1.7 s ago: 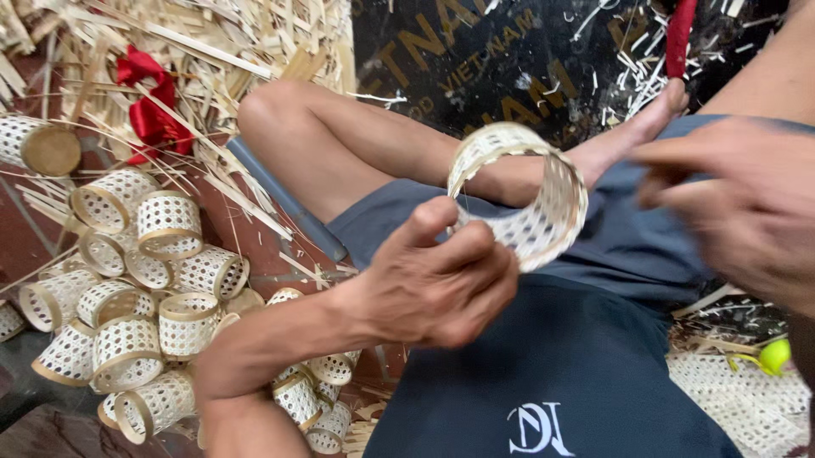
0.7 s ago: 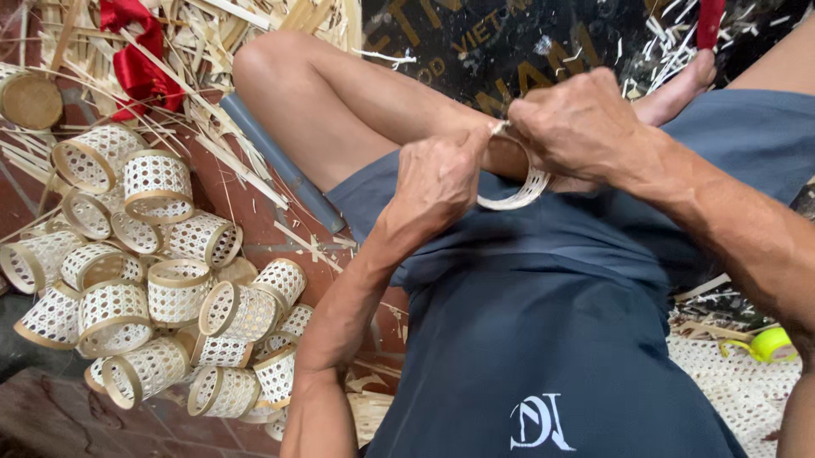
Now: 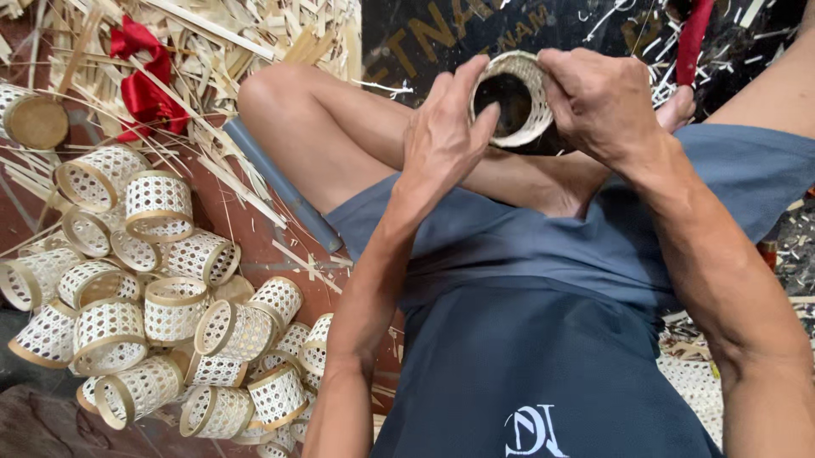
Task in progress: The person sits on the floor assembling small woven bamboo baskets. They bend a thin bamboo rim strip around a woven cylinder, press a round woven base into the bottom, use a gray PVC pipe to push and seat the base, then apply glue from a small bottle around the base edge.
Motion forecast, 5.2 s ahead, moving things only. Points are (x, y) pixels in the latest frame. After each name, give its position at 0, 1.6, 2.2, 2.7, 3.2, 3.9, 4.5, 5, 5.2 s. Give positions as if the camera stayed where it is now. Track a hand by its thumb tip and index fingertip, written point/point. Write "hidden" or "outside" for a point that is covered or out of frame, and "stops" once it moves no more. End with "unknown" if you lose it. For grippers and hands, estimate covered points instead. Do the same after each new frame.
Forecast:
woven bamboo basket cylinder: (512, 99) (534, 31) (525, 9) (522, 44) (537, 46) (539, 45) (529, 51) (529, 35) (526, 34)
round woven base disc: hidden hidden hidden (579, 11) (539, 48) (539, 45) (529, 51) (529, 35) (526, 34)
left hand: (494, 107)/(482, 60) (493, 17)/outside (496, 7)/outside (496, 32)/(497, 6) (505, 45)/(505, 9) (508, 45)/(510, 7) (521, 82)/outside (521, 71)/(490, 1) (519, 77)/outside
right hand: (536, 73)/(538, 60) (581, 1)/outside unknown

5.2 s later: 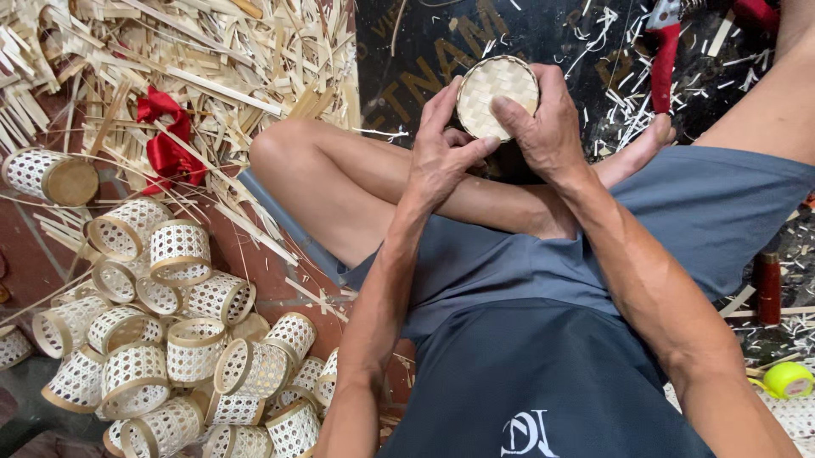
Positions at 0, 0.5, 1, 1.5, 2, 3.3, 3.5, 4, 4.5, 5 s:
woven bamboo basket cylinder: (497, 99) (499, 96) (493, 80) (476, 94) (502, 100) (507, 117) (510, 152) (527, 169) (530, 161) (524, 159)
round woven base disc: (497, 99) (499, 96) (493, 80) (476, 95) (502, 102) (507, 118) (513, 178) (523, 188) (533, 198) (527, 187)
left hand: (497, 135)/(462, 70) (494, 126)/(459, 67) (481, 104)/(458, 46) (460, 88)/(450, 46) (493, 59)/(493, 26) (485, 112)/(477, 88) (494, 166)/(487, 143) (510, 203)/(509, 188) (517, 187)/(516, 167) (515, 179)/(491, 164)
right hand: (472, 78)/(512, 41) (501, 105)/(505, 48) (478, 69)/(487, 9) (486, 65)/(502, 39) (487, 45)/(487, 21) (517, 118)/(522, 75) (530, 158)/(534, 128) (544, 207)/(551, 194) (546, 189)/(557, 165) (543, 185)/(561, 156)

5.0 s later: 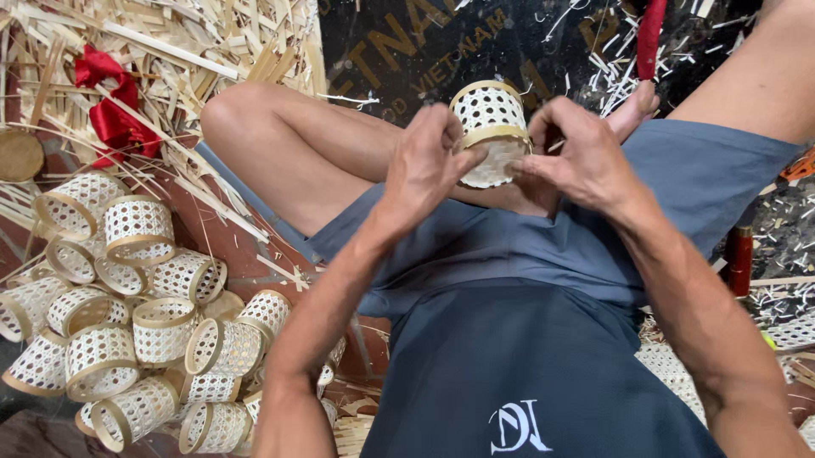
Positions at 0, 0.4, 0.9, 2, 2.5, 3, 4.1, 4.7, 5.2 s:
woven bamboo basket cylinder: (490, 131) (487, 134) (488, 137) (473, 138) (455, 134) (456, 141) (478, 109) (478, 93) (482, 94)
round woven base disc: (493, 162) (491, 168) (492, 171) (477, 171) (470, 171) (463, 171) (478, 110) (480, 122) (482, 121)
left hand: (481, 153)/(455, 137) (472, 167)/(450, 164) (476, 171)/(449, 166) (461, 181)/(451, 146) (446, 178)/(445, 164) (440, 176)/(421, 150) (446, 107)/(438, 82) (446, 125)/(434, 107) (450, 123)/(438, 109)
right hand: (510, 160)/(530, 128) (500, 159)/(527, 144) (508, 165)/(529, 146) (505, 163)/(514, 142) (487, 179)/(487, 160) (484, 171)/(487, 141) (486, 91)/(494, 78) (502, 116)/(515, 93) (504, 115)/(518, 96)

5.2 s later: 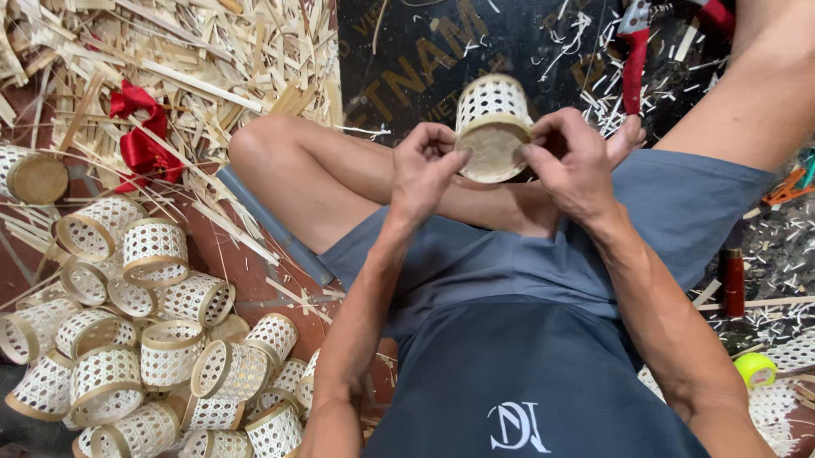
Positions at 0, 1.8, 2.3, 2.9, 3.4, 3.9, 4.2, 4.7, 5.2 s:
woven bamboo basket cylinder: (493, 126) (495, 104) stops
round woven base disc: (493, 150) (495, 104) stops
thin bamboo rim strip: (379, 23) hidden (495, 159) (504, 116) (540, 221) (390, 122) (366, 111) (356, 65) (368, 71)
red-handled pruning shears: (651, 28) (651, 28) (651, 28) (651, 28) (651, 28) outside outside (577, 163) (571, 176)
left hand: (467, 150)/(456, 138) (405, 89)/(407, 79) (405, 73)/(430, 62) (424, 109)/(428, 81) (429, 154)/(452, 169) (388, 187)/(396, 184) (477, 142)/(482, 128) (503, 115)/(502, 101) (500, 137)/(495, 122)

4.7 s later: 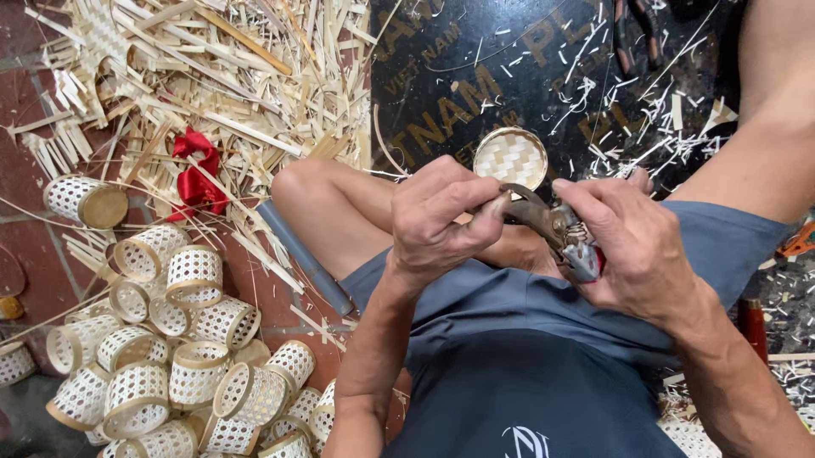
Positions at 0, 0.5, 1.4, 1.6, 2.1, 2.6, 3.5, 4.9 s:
woven bamboo basket cylinder: (511, 160) (511, 160) (505, 171) (513, 178) (511, 187) (511, 187) (511, 187) (510, 166)
round woven base disc: (511, 160) (511, 160) (505, 174) (512, 181) (511, 187) (511, 187) (511, 187) (509, 169)
thin bamboo rim strip: (385, 146) (392, 152) (511, 140) (516, 148) (498, 191) (527, 295) (503, 265) (514, 139)
red-handled pruning shears: (567, 235) (565, 246) (650, 103) stops
left hand: (500, 194)/(498, 187) (498, 212)/(492, 202) (477, 170)/(475, 164) (480, 181)/(478, 174) (389, 296)/(397, 291) (347, 292)/(359, 300) (451, 314)/(447, 306) (500, 203)/(499, 201)
right hand: (565, 243)/(570, 180) (569, 253)/(564, 214) (536, 150)/(533, 142) (537, 156)/(537, 146) (587, 156)/(563, 144) (706, 263)/(656, 263) (563, 304)/(565, 288) (526, 214)/(529, 204)

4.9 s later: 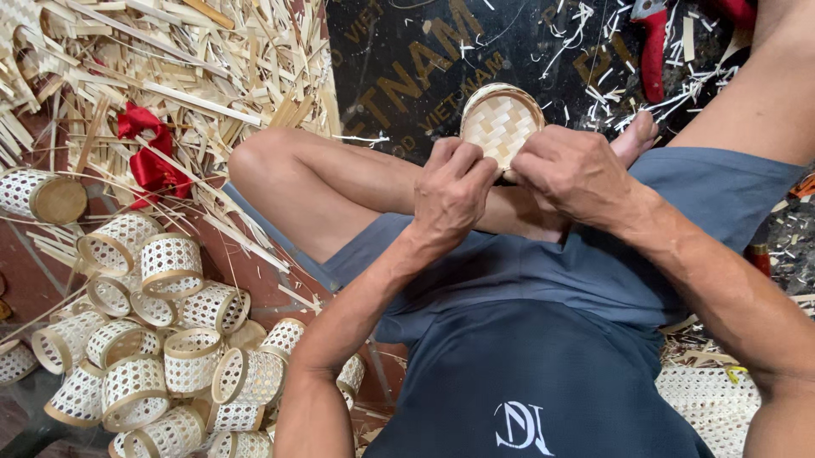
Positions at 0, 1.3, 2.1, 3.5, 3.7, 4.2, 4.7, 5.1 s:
woven bamboo basket cylinder: (502, 125) (510, 98) (499, 101) (498, 125) (497, 123) (496, 122) (495, 119) (495, 107)
round woven base disc: (500, 129) (509, 105) (499, 105) (497, 128) (496, 125) (496, 125) (494, 122) (493, 113)
thin bamboo rim strip: (504, 92) (510, 68) (498, 73) (504, 99) (502, 97) (501, 97) (500, 93) (490, 82)
left hand: (491, 171)/(490, 168) (496, 160)/(508, 136) (491, 148)/(499, 124) (498, 157)/(502, 143) stops
right hand: (522, 180)/(525, 169) (547, 154)/(531, 137) (513, 145)/(522, 140) (509, 165)/(516, 160) (507, 161)/(515, 159) (506, 160)/(515, 160) (505, 160)/(510, 152) (507, 152)/(506, 140)

